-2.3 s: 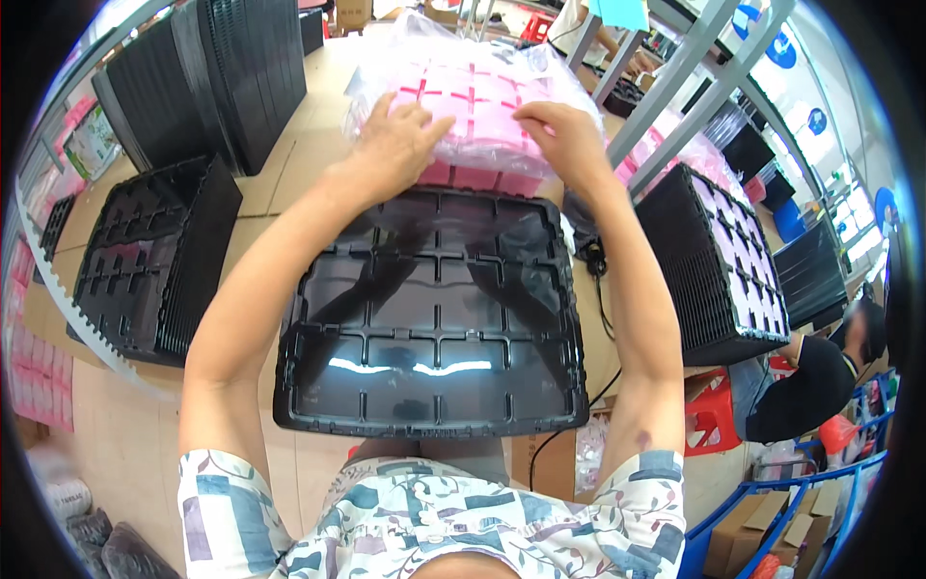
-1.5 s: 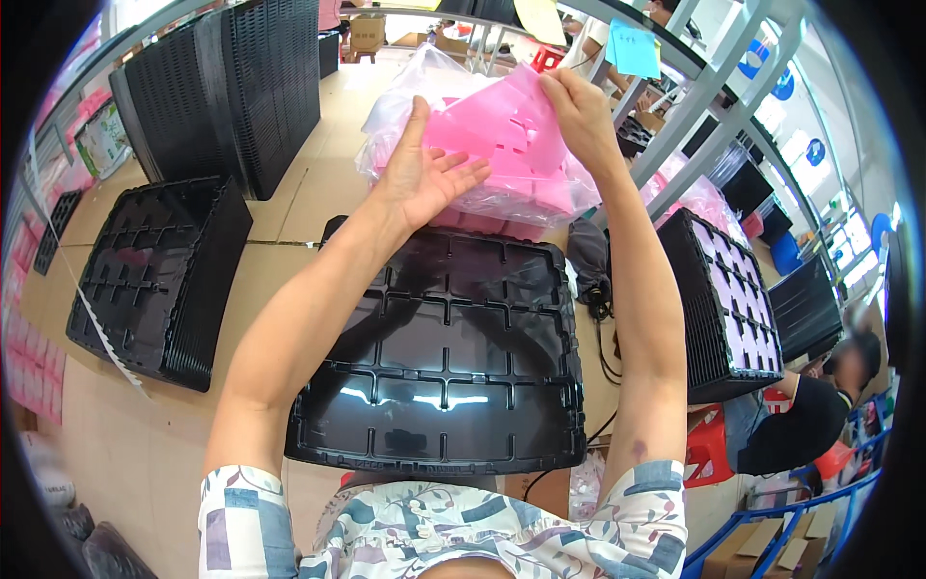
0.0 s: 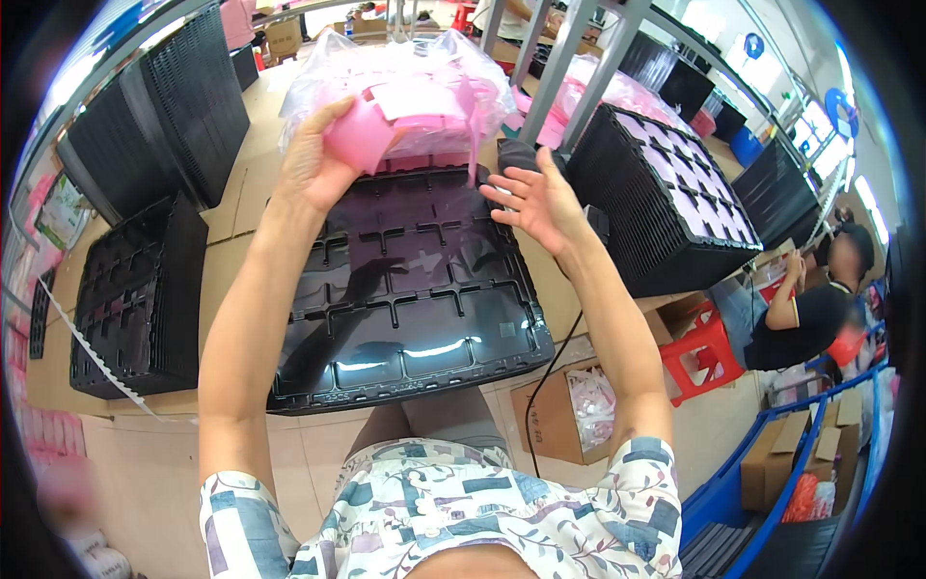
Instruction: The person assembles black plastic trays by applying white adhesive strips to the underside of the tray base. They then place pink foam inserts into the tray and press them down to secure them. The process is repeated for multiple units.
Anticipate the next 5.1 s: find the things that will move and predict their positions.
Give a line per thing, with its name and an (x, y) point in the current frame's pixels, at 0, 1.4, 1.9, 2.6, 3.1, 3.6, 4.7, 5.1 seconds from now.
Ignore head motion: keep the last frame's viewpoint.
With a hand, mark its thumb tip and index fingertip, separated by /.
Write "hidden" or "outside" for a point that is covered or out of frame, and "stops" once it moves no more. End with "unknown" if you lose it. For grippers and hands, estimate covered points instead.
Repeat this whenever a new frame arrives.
pink foam insert sheet: (412, 107) (398, 274) stops
left hand: (351, 97)/(362, 87) (286, 331)/(281, 309) (281, 345)/(281, 318) (280, 353)/(275, 320) (278, 349)/(275, 339) (276, 349)/(273, 340) (279, 353)/(276, 343) (290, 376)/(294, 357)
right hand: (544, 147)/(506, 172) (519, 293)/(524, 271) (519, 302)/(524, 275) (523, 303)/(522, 274) (527, 303)/(521, 281) (523, 305)/(519, 286) (520, 309)/(521, 300) (508, 370)/(517, 322)

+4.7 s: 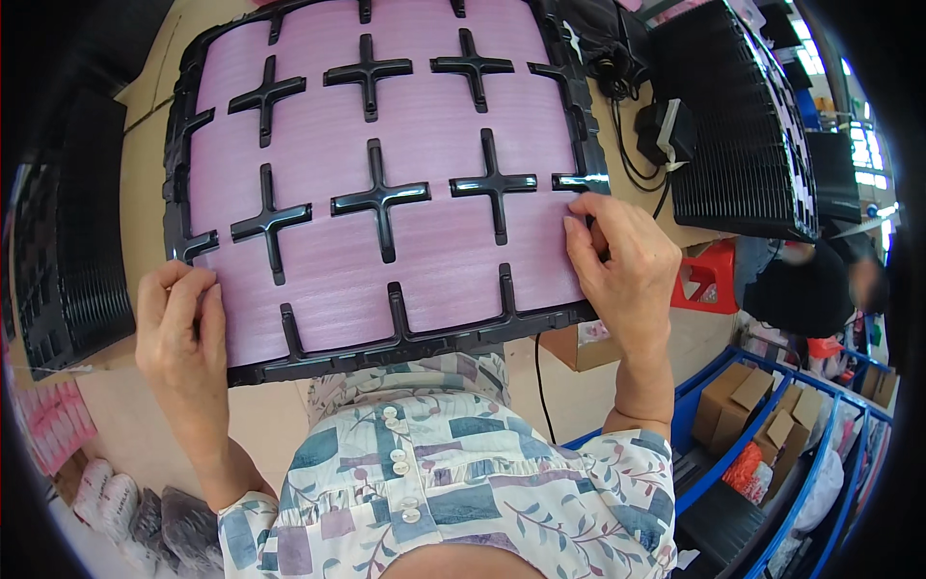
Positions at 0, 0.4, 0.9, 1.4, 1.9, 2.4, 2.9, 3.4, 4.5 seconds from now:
left hand: (209, 291)/(202, 280) (230, 327)/(229, 302) (283, 364)/(223, 305) (292, 368)/(223, 292) (261, 143)/(243, 71) (257, 129)/(228, 73) (218, 85)/(215, 58) (256, 375)/(224, 329) (224, 80)/(228, 53)
right hand: (577, 221)/(586, 213) (552, 320)/(574, 244) (569, 338)/(570, 239) (592, 337)/(590, 244) (566, 103)/(575, 85) (526, 58)/(527, 29) (580, 30)/(551, 20) (580, 330)/(588, 242) (548, 41)/(544, 22)

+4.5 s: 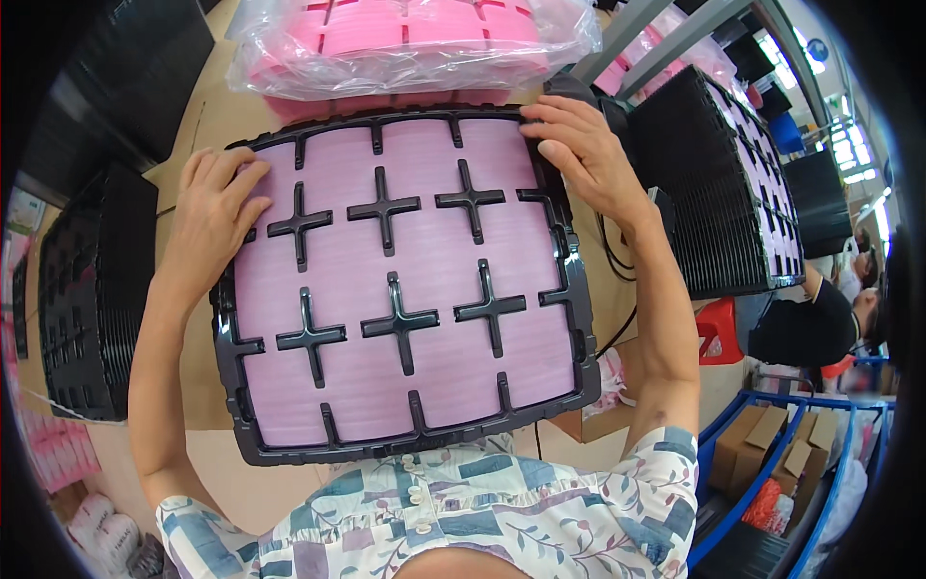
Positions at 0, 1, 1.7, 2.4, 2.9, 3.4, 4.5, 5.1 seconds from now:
pink foam insert sheet: (391, 268) (391, 268) (392, 264) (562, 289) (701, 236) (746, 185) (768, 180) (768, 180)
black plastic tray: (391, 271) (391, 271) (393, 270) (563, 297) (700, 243) (745, 190) (767, 182) (767, 182)
long white notched adhesive strip: (58, 408) (58, 408) (58, 408) (58, 408) (58, 408) (58, 408) (58, 408) (77, 379)
left hand: (258, 195)/(259, 168) (330, 476)/(290, 412) (219, 446)/(191, 354) (314, 484)/(258, 351) (490, 361)/(455, 230) (721, 206)/(687, 149) (252, 424)/(250, 396) (142, 424)/(130, 419)
right hand: (534, 159)/(531, 136) (579, 428)/(582, 371) (559, 396)/(591, 315) (685, 458)/(709, 384) (745, 402)/(754, 365) (805, 287)/(800, 271) (755, 251)/(766, 239) (470, 444)/(455, 442)

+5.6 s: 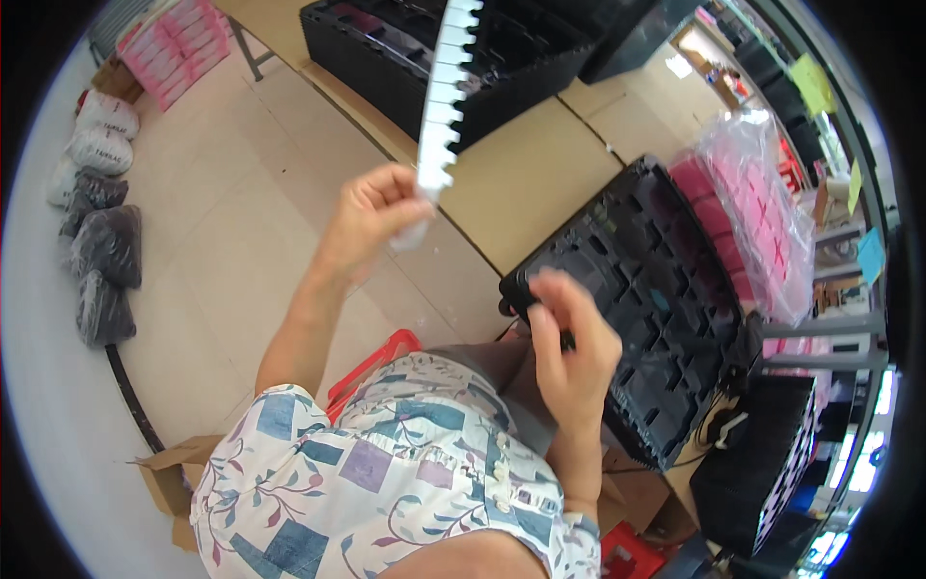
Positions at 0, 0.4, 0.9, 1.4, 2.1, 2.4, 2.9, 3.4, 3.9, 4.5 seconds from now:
long white notched adhesive strip: (446, 94) (575, 199) (574, 195) (549, 197) (590, 204) (587, 193) (581, 186) (572, 187) (607, 183) (561, 199)
small white adhesive tab: hidden (520, 298) (542, 289) (584, 303) (560, 288) (560, 287) (587, 287) (619, 288) hidden hidden
small white adhesive tab: hidden hidden hidden hidden hidden hidden hidden hidden (558, 269) (525, 317)
left hand: (427, 202)/(429, 190) (520, 296)/(526, 281) (542, 283)/(554, 275) (476, 301)/(470, 300) (526, 305)/(532, 298) (525, 300)/(528, 297) (524, 301)/(526, 299) (524, 293)/(527, 291) (563, 266)/(568, 249) (522, 303)/(527, 297)
right hand: (534, 314)/(546, 285) (524, 305)/(524, 303) (546, 307)/(553, 312) (605, 306)/(608, 307) (576, 281)/(582, 276) (577, 280)/(583, 282) (568, 301)/(574, 289) (635, 282)/(633, 286) (563, 280)/(567, 282) (541, 329)/(551, 333)

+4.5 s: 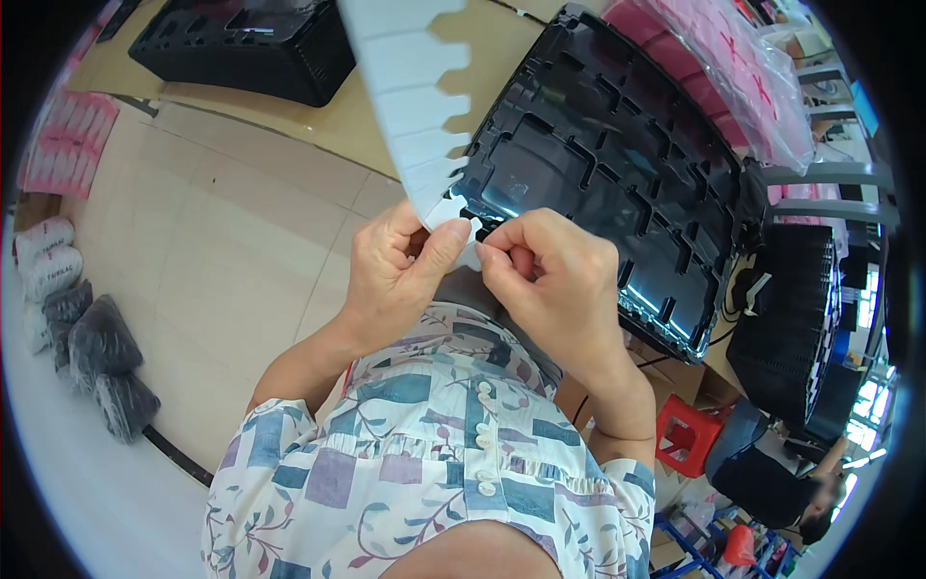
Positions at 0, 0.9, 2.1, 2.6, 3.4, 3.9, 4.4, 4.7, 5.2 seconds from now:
long white notched adhesive strip: (412, 94) (462, 70) outside outside outside outside outside outside outside
small white adhesive tab: (472, 246) (637, 98) (616, 48) (612, 68) hidden hidden hidden hidden hidden
left hand: (461, 231)/(467, 220) (535, 247)/(532, 236) (534, 139)/(538, 121) outside outside (576, 31)/(583, 27) (568, 55)/(576, 48) stops
right hand: (497, 254)/(510, 254) (656, 99)/(658, 99) (622, 42)/(620, 47) (612, 43)/(572, 63) (622, 25)/(610, 32) (634, 23)/(636, 46) (580, 23)/(590, 18) (573, 28)/(586, 19) (577, 33)/(587, 18)

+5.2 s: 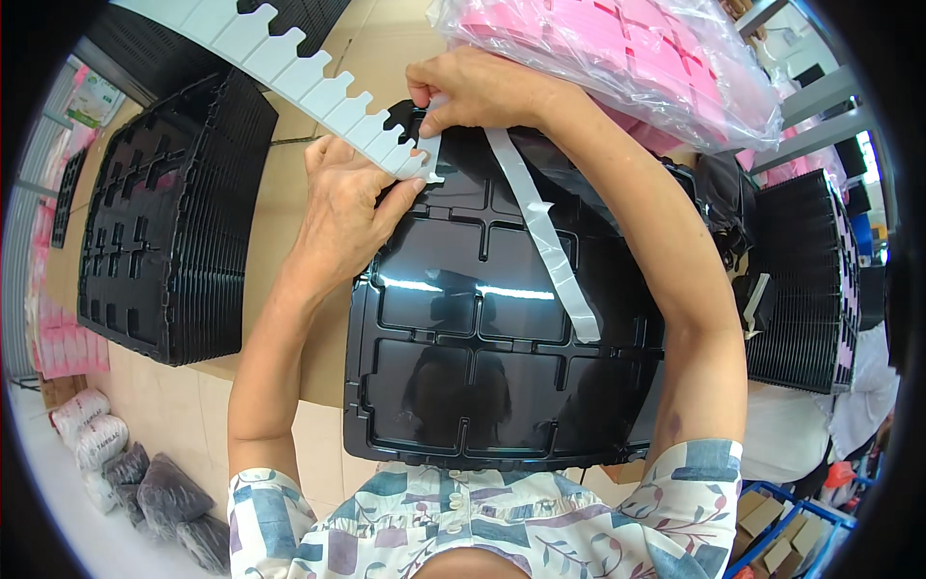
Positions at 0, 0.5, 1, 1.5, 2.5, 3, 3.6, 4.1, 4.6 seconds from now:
long white notched adhesive strip: (297, 80) (325, 79) (296, 81) (280, 96) (84, 376) (237, 301) (300, 363) (374, 183) (234, 416)
small white adhesive tab: hidden hidden (424, 120) (394, 119) hidden hidden hidden hidden hidden
small white adhesive tab: hidden hidden hidden hidden hidden (430, 390) (525, 413) (544, 406) (690, 203)
left hand: (416, 185)/(423, 162) (414, 181)/(432, 148) (421, 177)/(428, 151) (412, 186)/(413, 170) (155, 490)/(175, 514) (413, 399)/(431, 387) (507, 411)/(525, 393) (505, 354)/(505, 365) (489, 578)/(508, 540)
right hand: (427, 129)/(431, 100) (433, 100)/(433, 100) (426, 103)/(413, 107) (399, 135)/(384, 141) (446, 96)/(429, 132) (459, 410)/(462, 374) (557, 417)/(570, 420) (565, 411)/(573, 434) (700, 201)/(704, 197)

